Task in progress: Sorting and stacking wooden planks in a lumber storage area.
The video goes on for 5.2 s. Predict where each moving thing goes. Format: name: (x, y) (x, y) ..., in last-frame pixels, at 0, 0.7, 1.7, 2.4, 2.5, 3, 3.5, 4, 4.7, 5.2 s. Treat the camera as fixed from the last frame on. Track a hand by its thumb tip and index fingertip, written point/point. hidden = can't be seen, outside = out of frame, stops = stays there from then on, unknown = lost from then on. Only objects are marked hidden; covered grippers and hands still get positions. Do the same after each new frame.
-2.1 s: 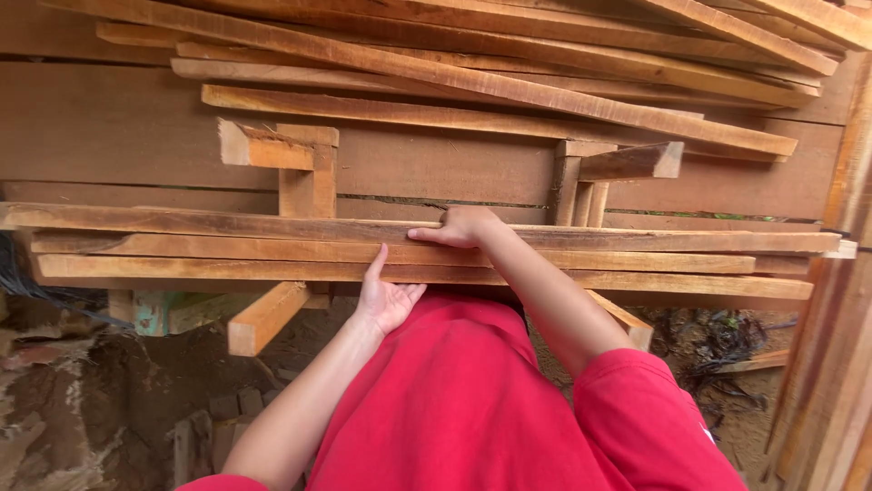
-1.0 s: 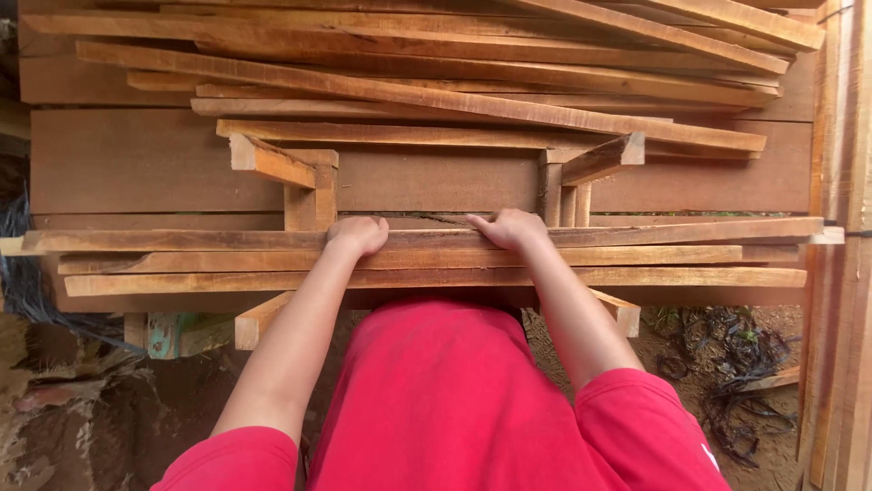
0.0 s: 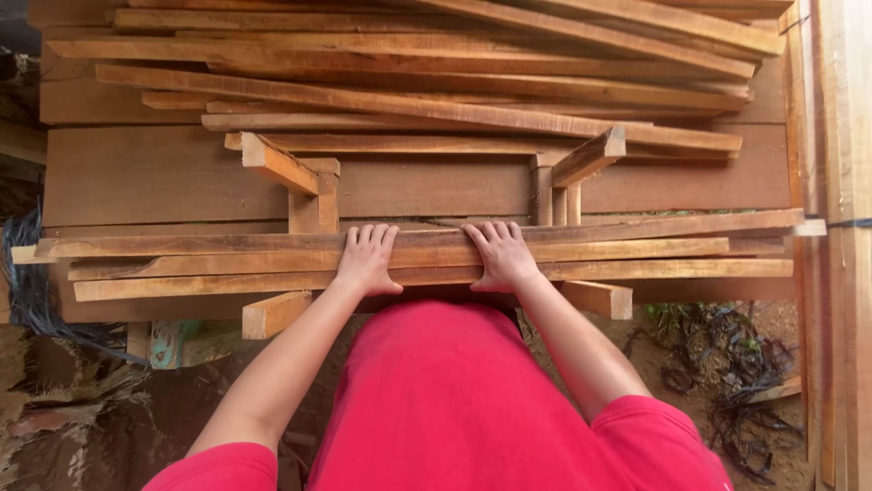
bundle of long wooden planks: (431, 255) (432, 255) (441, 249) (462, 243) (460, 243) (461, 240) (502, 241) (550, 240) (556, 237) (564, 240)
left hand: (397, 293)/(393, 229) (399, 290)/(395, 228) (510, 244)/(498, 211) (540, 226)/(521, 214) (539, 227)/(521, 216) (540, 225)/(521, 214) (586, 205)/(557, 204) (675, 202)/(640, 201) (660, 212)/(644, 221) (690, 235)/(671, 217)
right hand: (474, 289)/(468, 224) (477, 289)/(469, 224) (556, 220)/(556, 173) (636, 224)/(651, 207) (636, 223)/(651, 205) (636, 223)/(652, 205) (680, 246)/(688, 210) (745, 235)/(756, 208) (801, 209)/(805, 207) (790, 211)/(785, 209)

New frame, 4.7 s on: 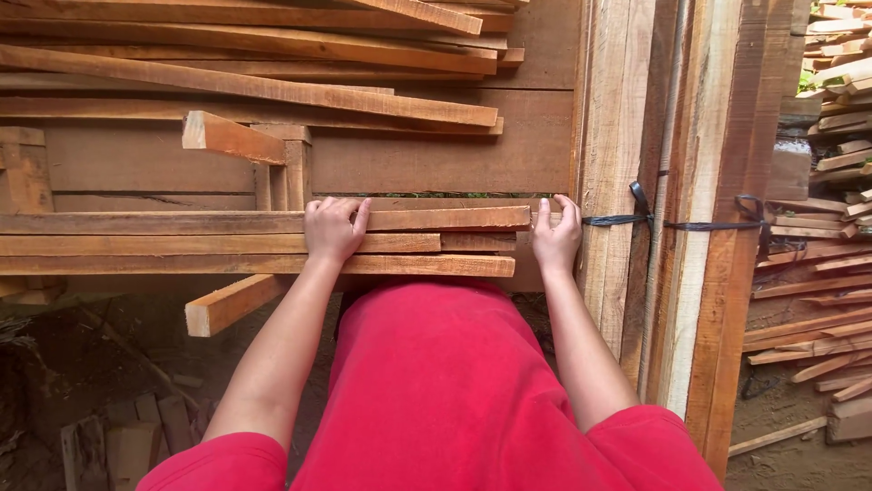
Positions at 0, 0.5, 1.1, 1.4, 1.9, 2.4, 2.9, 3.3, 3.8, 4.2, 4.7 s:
left hand: (367, 202)/(362, 210) (387, 233)/(372, 209) (392, 234)/(376, 216) (389, 231)/(374, 214) (387, 234)/(374, 215) (390, 230)/(376, 212) (383, 231)/(370, 212) (384, 233)/(369, 210) stops
right hand: (543, 202)/(553, 198) (541, 201)/(542, 198) (545, 219)/(536, 214) (550, 206)/(535, 204) (536, 209)/(543, 198) (532, 227)/(566, 220) (509, 239)/(552, 216) (526, 237)/(553, 215) (563, 211)/(550, 211) (542, 213)/(523, 211) (538, 212)/(543, 205)

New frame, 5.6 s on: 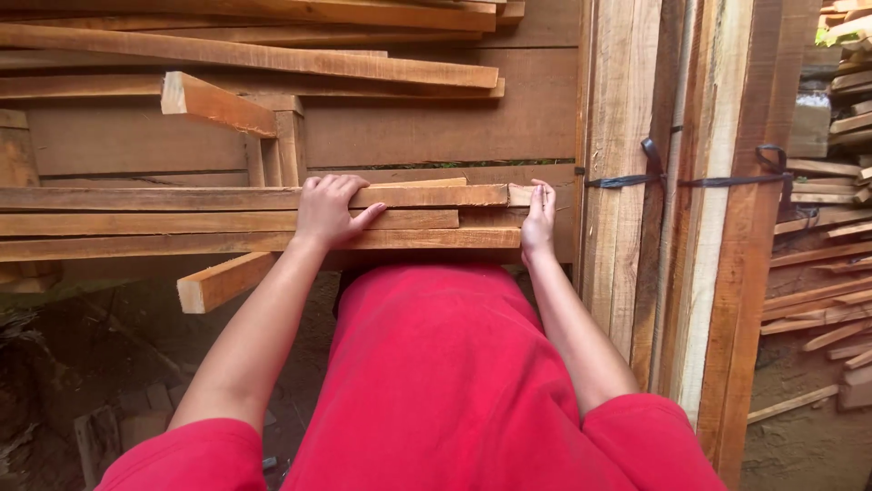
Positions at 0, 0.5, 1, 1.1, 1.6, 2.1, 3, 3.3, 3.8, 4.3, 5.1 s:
left hand: (380, 206)/(366, 185) (381, 202)/(366, 183) (380, 207)/(363, 187) (380, 208)/(364, 187) (368, 202)/(357, 189) (364, 203)/(356, 192) (368, 201)/(357, 187) (368, 201)/(358, 188) (370, 211)/(359, 186) (370, 209)/(359, 188) (381, 232)/(365, 186)
right hand: (540, 188)/(533, 183) (440, 242)/(445, 214) (439, 228)/(443, 206) (438, 227)/(442, 206) (441, 230)/(448, 210) (442, 231)/(451, 211) (441, 227)/(448, 207) (443, 230)/(447, 212) (492, 227)/(495, 206) (535, 184)/(520, 180) (546, 179)/(534, 177)

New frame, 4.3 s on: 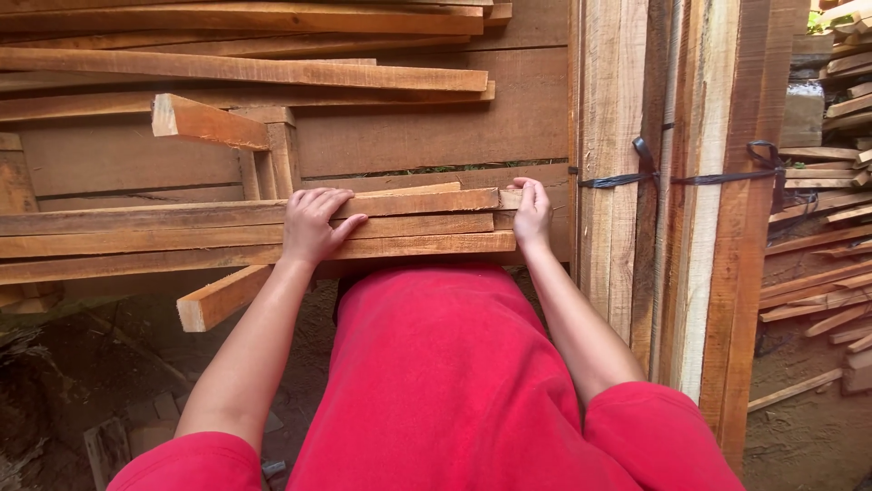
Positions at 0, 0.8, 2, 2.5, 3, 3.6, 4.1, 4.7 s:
bundle of long wooden planks: (147, 240) (155, 239) (146, 231) (167, 225) (150, 225) (142, 230) (147, 233) (149, 235)
left hand: (364, 215)/(352, 195) (375, 237)/(358, 192) (382, 239)/(363, 190) (390, 228)/(366, 188) (386, 228)/(363, 188) (378, 217)/(361, 190) (375, 215)/(362, 195) (366, 208)/(352, 180)
right hand: (528, 183)/(513, 180) (539, 178)/(527, 177) (549, 152)/(519, 163) (525, 175)/(503, 178) (446, 179)/(456, 183) (450, 185)/(455, 188) (503, 173)/(490, 185) (455, 223)/(461, 205)

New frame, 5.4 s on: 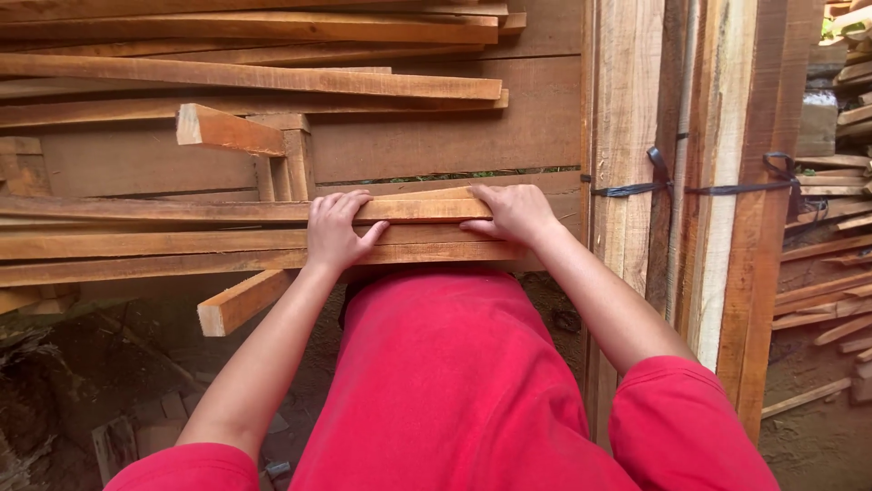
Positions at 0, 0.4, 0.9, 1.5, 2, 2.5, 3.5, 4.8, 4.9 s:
bundle of long wooden planks: (157, 237) (159, 241) (165, 241) (161, 238) (166, 234) (174, 231) (171, 237) (166, 235) (161, 233)
left hand: (383, 225)/(371, 198) (337, 192)/(328, 209) (327, 192)/(328, 204) (325, 194)/(326, 203) (360, 223)/(334, 199) (358, 221)/(338, 194) (367, 226)/(347, 193) (387, 219)/(369, 199) (386, 216)/(367, 197)
right hand: (469, 224)/(477, 193) (466, 224)/(479, 196) (459, 217)/(477, 196) (413, 240)/(419, 193) (528, 182)/(534, 169) (493, 231)/(509, 224) (502, 235)/(501, 218) (395, 269)/(379, 187) (394, 265)/(382, 189)

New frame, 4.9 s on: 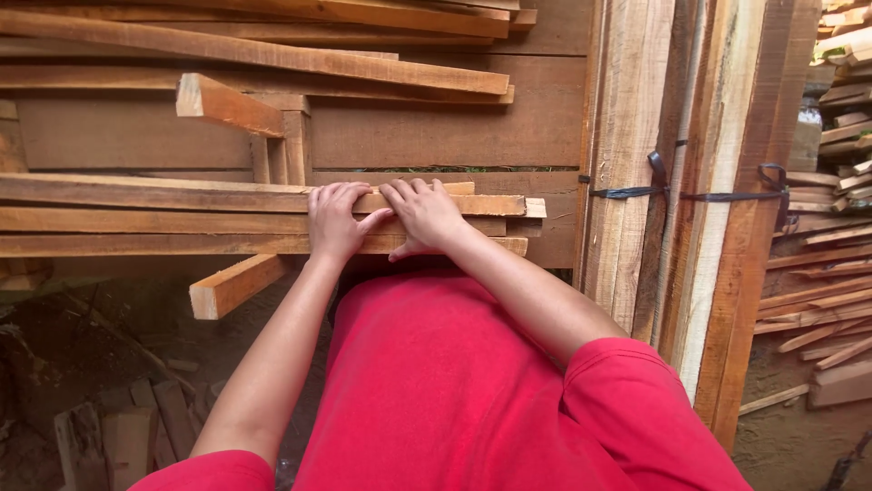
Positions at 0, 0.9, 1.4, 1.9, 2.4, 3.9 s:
bundle of long wooden planks: (155, 217) (118, 225) (116, 219) (108, 209) (108, 213) (76, 164)
left hand: (389, 211)/(371, 191) (148, 189)/(126, 163) (161, 180)/(161, 190) (30, 241)/(16, 244) (19, 237)/(89, 235) outside/(34, 185)
right hand: (395, 261)/(386, 184) (390, 262)/(391, 188) (202, 215)/(227, 184) (124, 212)/(167, 176) (113, 198)/(137, 172) (110, 167)/(151, 128)

